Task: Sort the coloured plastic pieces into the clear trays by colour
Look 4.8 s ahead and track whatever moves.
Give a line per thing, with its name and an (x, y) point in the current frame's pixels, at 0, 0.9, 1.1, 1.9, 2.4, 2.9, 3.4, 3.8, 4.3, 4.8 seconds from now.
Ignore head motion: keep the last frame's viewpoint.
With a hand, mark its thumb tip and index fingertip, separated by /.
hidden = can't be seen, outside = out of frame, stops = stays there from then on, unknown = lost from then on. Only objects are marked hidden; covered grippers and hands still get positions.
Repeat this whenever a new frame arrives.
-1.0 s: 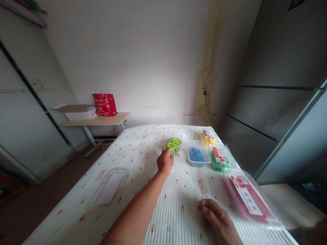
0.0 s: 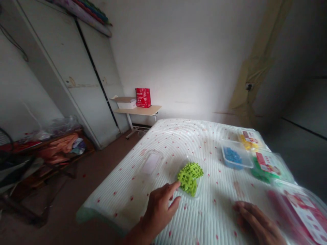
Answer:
clear lid with red and white label: (151, 163) (166, 156) (180, 164) (193, 174) (190, 174) stops
left hand: (175, 195)/(179, 184) (147, 161)/(164, 162) (159, 165)/(179, 170) (179, 165)/(179, 166) (178, 167)/(181, 161) (185, 153)/(182, 158) (187, 155)/(183, 158) (186, 156)/(184, 159) (186, 157)/(184, 159) (182, 168)/(175, 171)
right hand: (242, 213)/(235, 210) (222, 176)/(218, 171) (206, 155)/(202, 148) (203, 158)/(199, 158) (201, 159)/(197, 159) (201, 157)/(204, 165) (202, 161)/(206, 166) (201, 162)/(205, 166) (201, 162)/(204, 166) (204, 175)/(206, 180)

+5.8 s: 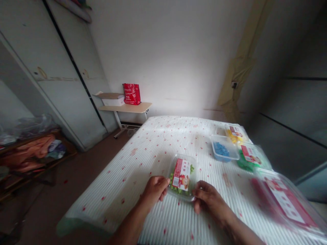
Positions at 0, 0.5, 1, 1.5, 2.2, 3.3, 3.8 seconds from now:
clear tray of lime-green pieces: (182, 178) (182, 178) (182, 177) (183, 176) (232, 183) (237, 184) (237, 184)
clear lid with red and white label: (182, 175) (182, 174) (181, 173) (184, 173) (234, 180) (239, 180) (239, 180)
left hand: (171, 179)/(166, 189) (170, 180)/(166, 189) (171, 180)/(166, 190) (176, 184)/(171, 189) (228, 190)/(220, 192) (175, 159)/(173, 161) (195, 166)/(193, 170)
right hand: (193, 191)/(197, 194) (194, 191)/(197, 192) (193, 189)/(198, 191) (202, 194)/(204, 195) (239, 207)/(241, 216) (206, 211)/(200, 212) (251, 188)/(246, 191)

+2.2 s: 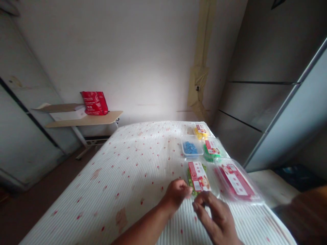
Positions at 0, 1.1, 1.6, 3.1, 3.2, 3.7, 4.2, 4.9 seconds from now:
clear tray of lime-green pieces: (198, 180) (202, 179) (202, 179) (97, 185) (96, 186) (97, 187) (95, 187) (88, 188)
clear lid with red and white label: (199, 176) (203, 175) (203, 175) (95, 182) (95, 182) (96, 184) (94, 183) (86, 184)
clear tray of blue pieces: (191, 147) (191, 147) (191, 147) (191, 147) (191, 147) (180, 148) (168, 149) (118, 148)
left hand: (193, 189)/(188, 193) (144, 171)/(143, 173) (164, 173)/(163, 177) (80, 186)/(80, 187) (80, 186)/(80, 188) (81, 192)/(80, 192) (75, 192)/(77, 196) (63, 195)/(67, 199)
right hand: (196, 205)/(199, 214) (176, 218)/(171, 221) (208, 181)/(206, 185) (199, 138)/(198, 137) (198, 137)/(198, 137) unknown

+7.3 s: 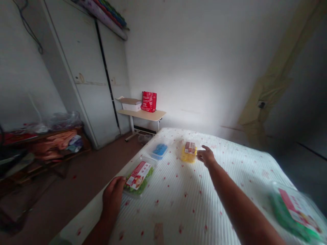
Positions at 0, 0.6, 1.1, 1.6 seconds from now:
lidded tray of yellow pieces: (190, 151) (179, 153) stops
lidded tray of dark green pieces: (296, 214) (296, 214) (296, 214) (304, 215)
right hand: (196, 151)/(201, 146) (186, 154)/(190, 150) unknown

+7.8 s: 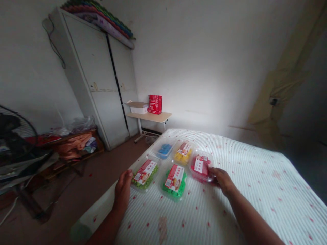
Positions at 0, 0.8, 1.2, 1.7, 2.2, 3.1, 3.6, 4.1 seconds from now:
clear tray for red pieces: (202, 167) (202, 168) (202, 168) (202, 168) (202, 168) (202, 166) (214, 171) (206, 179)
clear labelled lid of red-piece tray: (202, 164) (202, 164) (202, 164) (202, 164) (202, 164) (202, 163) (219, 168) (212, 180)
bunch of red plastic pieces: (201, 169) (202, 169) (202, 169) (202, 169) (202, 169) (201, 168) (213, 173) (205, 177)
left hand: (131, 173)/(132, 171) (171, 197)/(170, 183) (178, 193)/(180, 183) (175, 194)/(177, 183) (175, 194)/(177, 184) (189, 212)/(197, 212) (207, 195)/(208, 189) (208, 184)/(206, 177)
right hand: (209, 167)/(211, 174) (262, 209)/(261, 211) (257, 208)/(259, 217) (256, 207)/(257, 215) (256, 208)/(258, 215) (208, 182)/(208, 174) (228, 185)/(225, 179) (220, 207)/(222, 195)

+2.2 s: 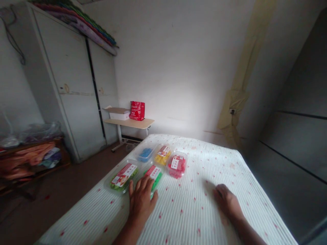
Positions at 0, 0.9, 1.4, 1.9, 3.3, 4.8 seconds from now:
clear tray for red pieces: (177, 165) (177, 164) (185, 165) (179, 172) stops
clear labelled lid of red-piece tray: (177, 163) (177, 161) (189, 163) (184, 173) (190, 177) (199, 176)
bunch of red plastic pieces: (177, 167) (177, 165) (184, 167) (179, 171) (182, 173) (185, 179)
left hand: (153, 191)/(155, 182) (164, 201)/(170, 199) (179, 184)/(180, 181) (180, 176)/(179, 172) (183, 179)/(178, 170) (181, 180)/(175, 169)
right hand: (215, 190)/(216, 196) (182, 176)/(182, 170) (195, 175)/(193, 171) (188, 193)/(191, 183) (196, 189)/(196, 190) (208, 182)/(210, 187)

